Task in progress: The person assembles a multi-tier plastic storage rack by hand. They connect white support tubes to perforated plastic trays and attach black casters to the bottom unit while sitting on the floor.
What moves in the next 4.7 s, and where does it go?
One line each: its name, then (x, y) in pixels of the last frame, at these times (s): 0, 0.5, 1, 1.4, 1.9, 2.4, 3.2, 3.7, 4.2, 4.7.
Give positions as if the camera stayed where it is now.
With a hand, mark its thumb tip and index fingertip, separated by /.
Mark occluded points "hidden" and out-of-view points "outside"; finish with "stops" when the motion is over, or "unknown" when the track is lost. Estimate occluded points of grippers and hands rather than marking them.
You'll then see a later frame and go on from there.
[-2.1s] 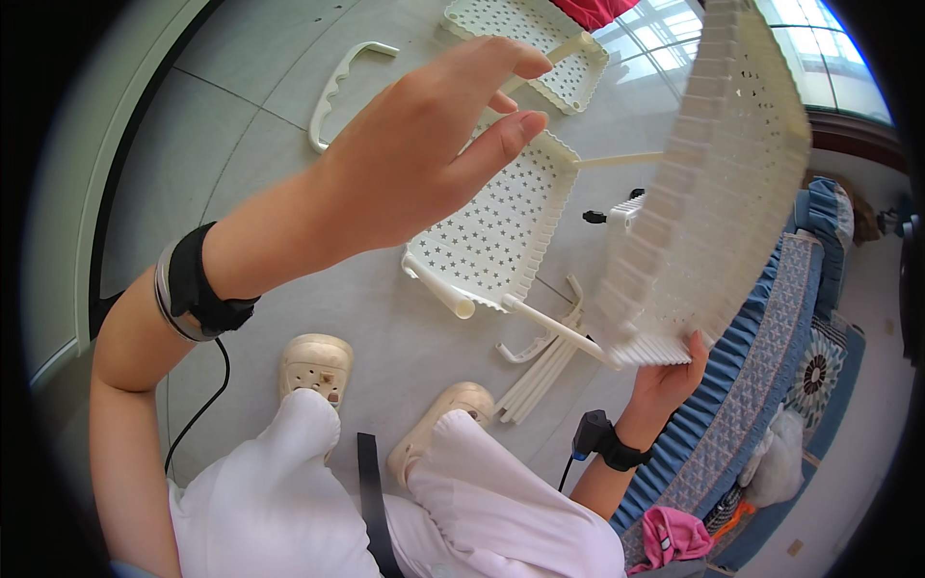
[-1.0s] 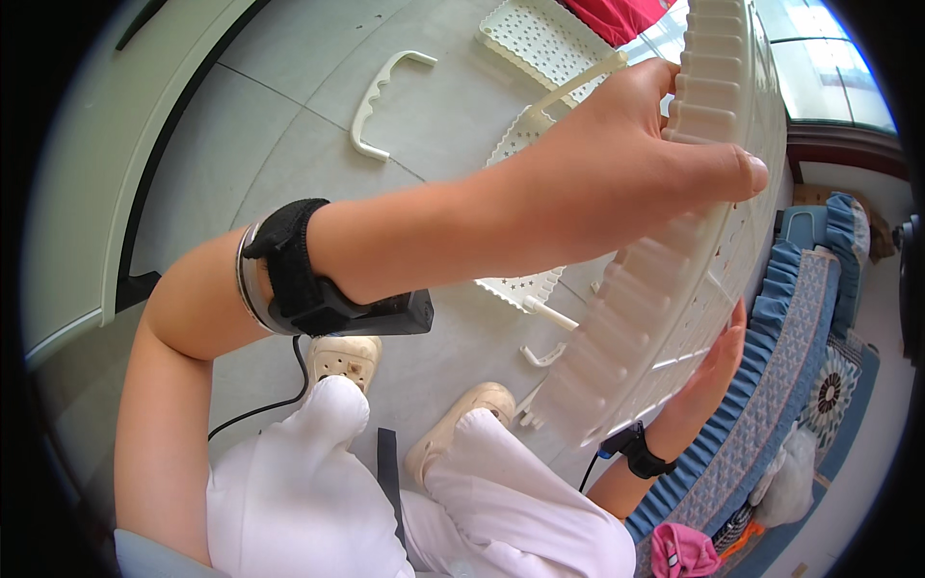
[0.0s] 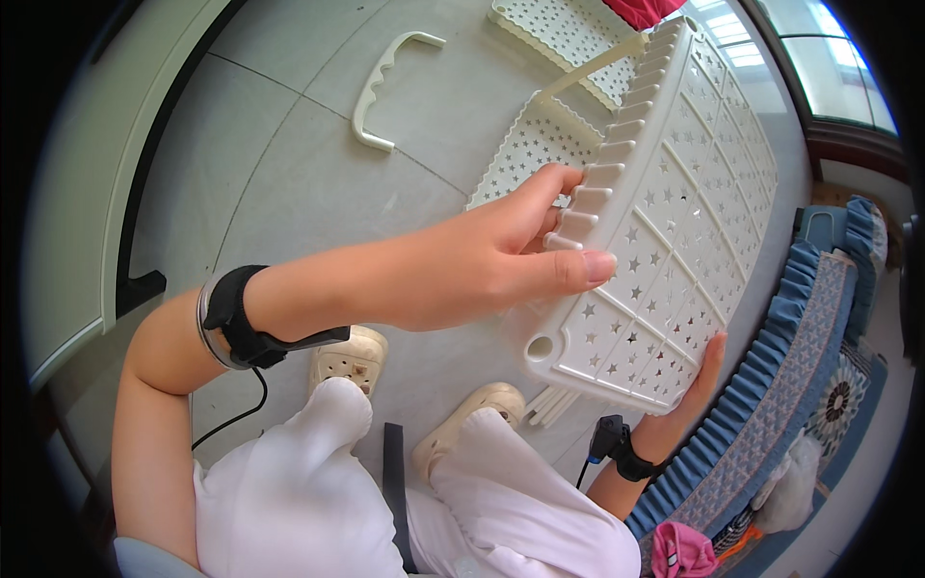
white star-perforated plastic tray: (672, 217) (670, 226) (651, 232) (569, 132) (611, 115) (563, 111) hidden outside outside outside
white perforated tray with four support tubes: (538, 156) (538, 156) (538, 156) (538, 156) (538, 156) (633, 230) (630, 167) (655, 177) (707, 209) (705, 204)
left hand: (608, 260)/(595, 200) (605, 265)/(593, 198) (590, 252)/(574, 189) (543, 112)/(508, 55) (576, 116)/(543, 35) outside unknown
right hand: (717, 336)/(703, 303) (722, 334)/(705, 303) (711, 338)/(698, 306) (622, 338)/(631, 303) (640, 331)/(615, 309) (598, 333)/(607, 330) (538, 333)/(553, 345) (676, 258)/(690, 250) (698, 320)/(751, 297) (693, 336)/(716, 341)

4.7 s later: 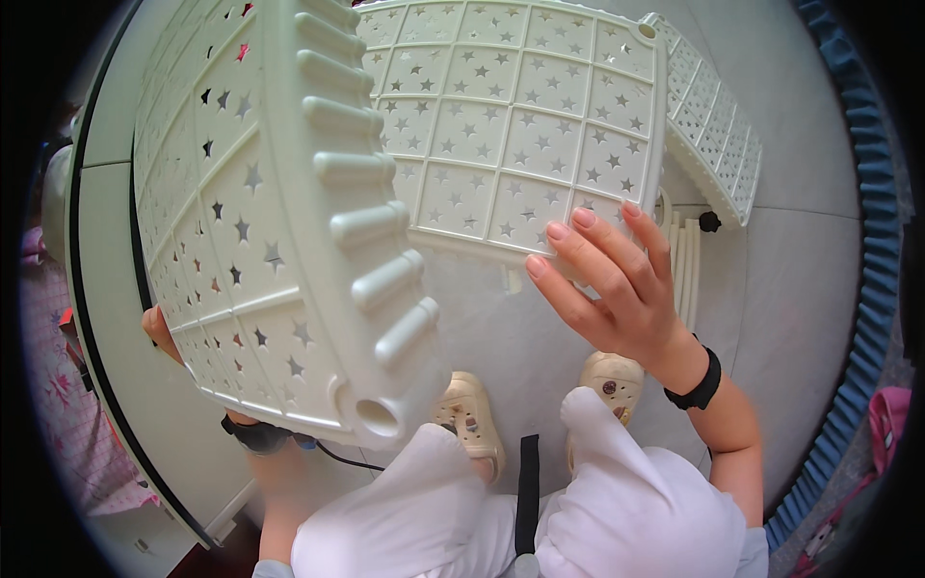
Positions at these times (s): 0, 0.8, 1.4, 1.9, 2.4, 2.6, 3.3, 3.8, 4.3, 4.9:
white star-perforated plastic tray: (260, 210) (405, 234) (526, 283) (810, 229) (785, 318) (793, 336) (581, 275) (434, 258) (425, 240) (373, 298)
white perforated tray with four support tubes: (499, 127) (437, 185) (390, 234) (406, 211) (403, 209) (402, 205) (406, 229) (393, 243) (395, 227) (395, 227)
left hand: (163, 329)/(175, 300) (245, 335)/(289, 261) (254, 330)/(229, 286) (282, 327)/(265, 261) (288, 320)/(263, 258) (281, 315)/(258, 251) (305, 344)/(282, 278) (329, 373)/(297, 301) (342, 325)/(342, 302) (338, 295)/(338, 277)
right hand: (551, 264)/(541, 265) (509, 488)/(593, 245) (705, 466)/(725, 380) (802, 349)/(799, 349) (789, 369)/(792, 352) (789, 388)/(791, 367) (767, 460)/(741, 375) (732, 460)/(677, 379) (700, 460)/(674, 364) (670, 373)/(676, 330)

